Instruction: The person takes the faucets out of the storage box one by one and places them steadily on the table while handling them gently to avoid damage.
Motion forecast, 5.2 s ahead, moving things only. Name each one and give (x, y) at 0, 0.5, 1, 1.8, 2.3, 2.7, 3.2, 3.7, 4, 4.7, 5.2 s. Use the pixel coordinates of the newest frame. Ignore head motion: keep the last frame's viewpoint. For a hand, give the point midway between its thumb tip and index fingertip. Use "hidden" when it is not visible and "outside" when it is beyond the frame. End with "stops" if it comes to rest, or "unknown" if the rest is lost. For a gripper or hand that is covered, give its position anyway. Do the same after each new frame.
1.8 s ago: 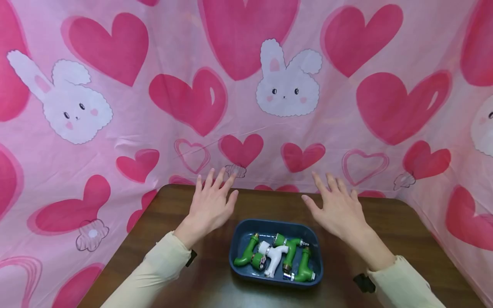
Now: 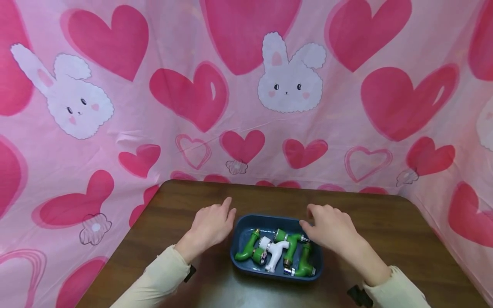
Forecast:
dark blue storage box: (277, 247) (277, 247) (277, 247) (277, 248) (276, 248) (269, 245) (261, 243) stops
green faucet: (303, 264) (303, 264) (303, 264) (303, 264) (303, 264) (303, 264) (303, 264) (303, 264) (303, 264) (275, 267) (276, 265)
left hand: (233, 209) (233, 232) (235, 238) (238, 234) (237, 234) (230, 232) (223, 231) stops
right hand: (305, 226) (299, 236) (299, 241) (299, 250) (299, 249) (295, 246) (288, 241) (285, 242) (283, 249) (279, 257) (280, 251)

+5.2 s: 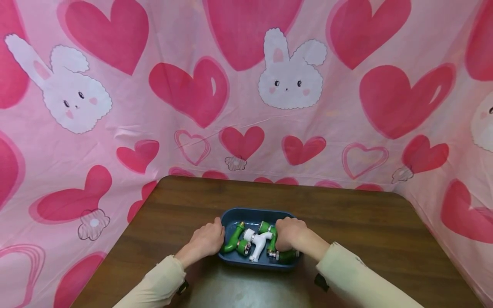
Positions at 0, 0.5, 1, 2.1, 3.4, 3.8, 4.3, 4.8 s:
green faucet: (287, 252) (291, 250) (288, 241) (285, 230) (294, 223) (308, 215) (320, 214) (320, 219)
right hand: (279, 246) (283, 241) (275, 237) (272, 230) (282, 224) (298, 217) (311, 216) (314, 220)

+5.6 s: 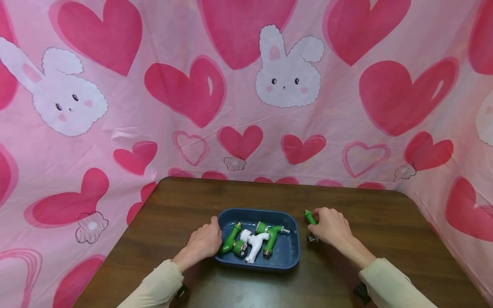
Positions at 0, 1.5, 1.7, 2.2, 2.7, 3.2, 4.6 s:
green faucet: (313, 224) (310, 226) (311, 226) (311, 228) (311, 228) (310, 229) (307, 216)
right hand: (312, 223) (310, 225) (310, 226) (311, 227) (311, 228) (311, 228) (296, 208)

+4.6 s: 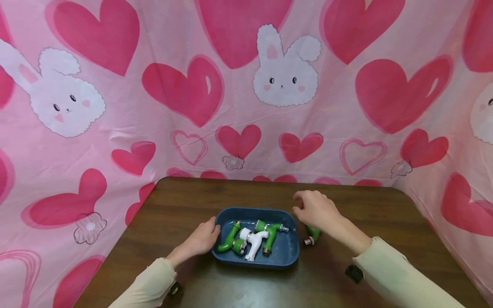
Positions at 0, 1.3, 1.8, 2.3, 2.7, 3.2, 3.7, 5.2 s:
right hand: (294, 206) (269, 226) (267, 235) (262, 237) (263, 237) (264, 238) (263, 240) (268, 229)

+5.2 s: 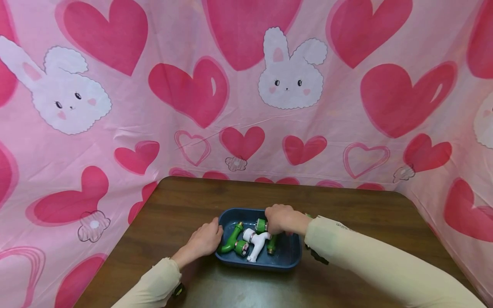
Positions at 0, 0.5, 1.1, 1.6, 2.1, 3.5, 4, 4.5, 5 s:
green faucet: (270, 231) (269, 229) (266, 230) (264, 228) (263, 226) (262, 227) (263, 223) (270, 221) (280, 216)
right hand: (270, 231) (269, 232) (266, 235) (264, 232) (264, 226) (262, 231) (264, 227) (273, 223) (283, 219)

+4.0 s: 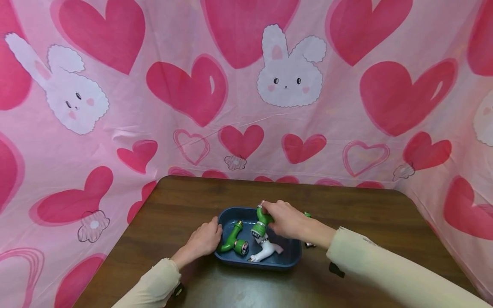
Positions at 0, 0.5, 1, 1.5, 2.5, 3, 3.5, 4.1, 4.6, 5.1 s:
green faucet: (263, 221) (270, 218) (280, 214) (294, 210) (327, 230) (330, 242) (330, 248) stops
right hand: (264, 224) (272, 220) (283, 217) (299, 213) (331, 235) (336, 247) (336, 253) stops

